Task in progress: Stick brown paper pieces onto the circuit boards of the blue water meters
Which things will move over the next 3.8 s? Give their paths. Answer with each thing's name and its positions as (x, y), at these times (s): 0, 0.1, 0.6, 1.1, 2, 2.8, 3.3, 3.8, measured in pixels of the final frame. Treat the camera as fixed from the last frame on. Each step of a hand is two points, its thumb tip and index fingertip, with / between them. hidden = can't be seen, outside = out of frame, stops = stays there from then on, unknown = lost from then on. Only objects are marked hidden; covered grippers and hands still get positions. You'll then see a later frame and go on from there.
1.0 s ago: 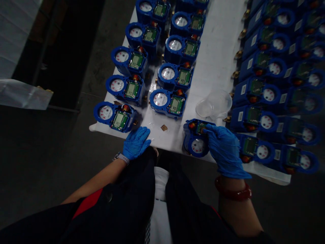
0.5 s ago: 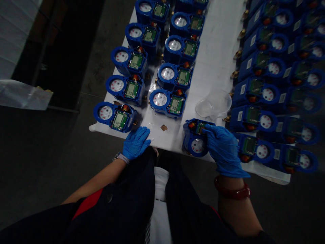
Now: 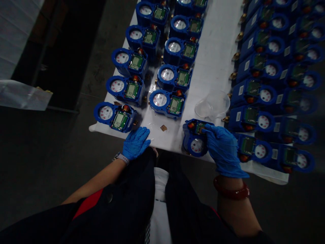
small brown paper piece: (202, 128) (201, 129) (201, 129) (203, 130) (164, 136) hidden hidden hidden
left hand: (147, 141)/(148, 131) (147, 141)/(148, 131) (148, 141)/(148, 131) (148, 141)/(148, 131) (145, 144)/(146, 135) (138, 148)/(141, 146) (144, 147)/(148, 141) (148, 147)/(147, 137)
right hand: (206, 129)/(200, 128) (206, 129)/(201, 128) (205, 128)/(197, 126) (206, 129)/(206, 126) (162, 137)/(164, 138) (161, 130)/(160, 132) (171, 150)/(170, 153) (229, 135)/(224, 130)

